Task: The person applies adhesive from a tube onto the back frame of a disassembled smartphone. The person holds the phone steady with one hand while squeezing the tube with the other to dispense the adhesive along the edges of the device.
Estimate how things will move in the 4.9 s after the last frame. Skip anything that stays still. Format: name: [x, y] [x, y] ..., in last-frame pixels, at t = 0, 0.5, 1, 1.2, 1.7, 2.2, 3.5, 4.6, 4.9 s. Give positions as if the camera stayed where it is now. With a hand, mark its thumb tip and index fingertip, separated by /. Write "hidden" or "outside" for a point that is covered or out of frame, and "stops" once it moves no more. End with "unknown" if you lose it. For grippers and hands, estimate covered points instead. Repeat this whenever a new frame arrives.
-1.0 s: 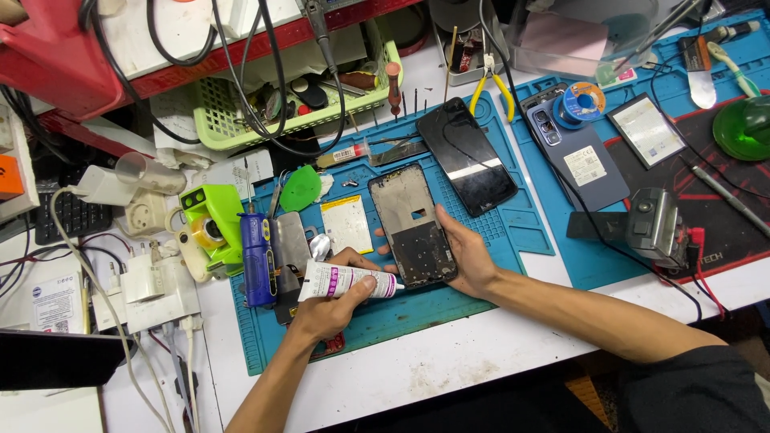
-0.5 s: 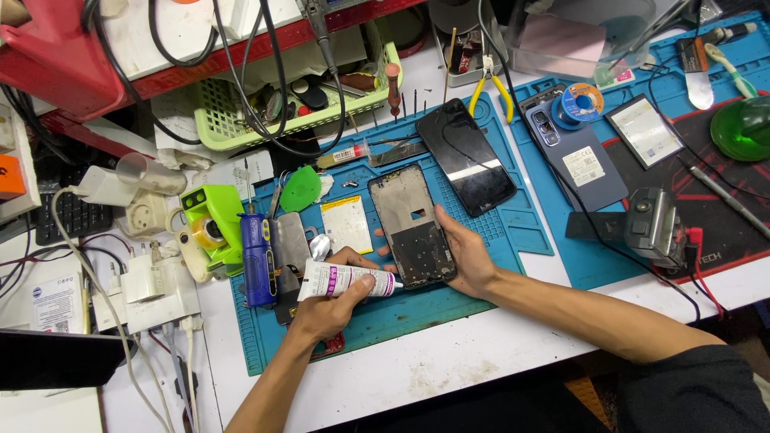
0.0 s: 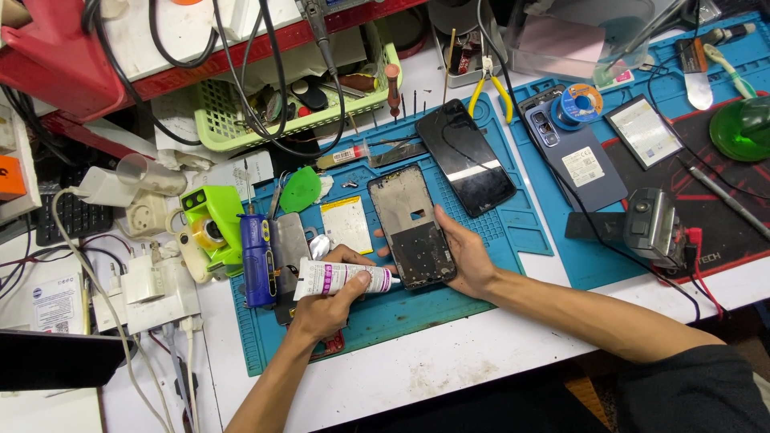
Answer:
white and purple adhesive tube: [345, 279] [343, 277] [342, 276] [341, 276] [335, 273] [341, 275] [336, 272] [331, 268] [337, 273]
left hand: [366, 272]/[373, 266] [365, 270]/[371, 265] [362, 267]/[369, 261] [362, 266]/[367, 259] [355, 261]/[360, 255] [362, 266]/[367, 260] [356, 261]/[361, 257] [351, 257]/[356, 250] [358, 263]/[362, 257]

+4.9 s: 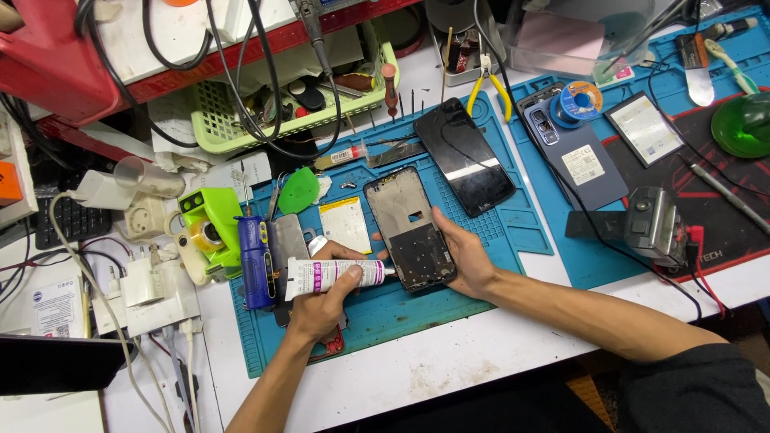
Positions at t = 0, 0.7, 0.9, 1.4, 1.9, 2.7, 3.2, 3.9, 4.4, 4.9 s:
white and purple adhesive tube: [336, 275] [342, 280] [346, 283] [348, 285] [351, 286] [353, 286] [348, 285] [307, 267] stops
left hand: [356, 265]/[361, 258] [365, 274]/[371, 267] [371, 279]/[376, 272] [372, 280]/[378, 276] [373, 282]/[379, 276] [378, 283]/[383, 274] [374, 280]/[380, 271] [322, 257]/[336, 254] [325, 258]/[339, 253] [321, 260]/[332, 255]
right hand: [431, 207]/[388, 212] [430, 203]/[386, 212] [431, 200]/[385, 211] [430, 200]/[384, 210] [429, 202]/[387, 209] [428, 199]/[383, 209] [429, 199]/[382, 210] [428, 205]/[383, 214] [452, 198]/[382, 213] [436, 203]/[406, 202]

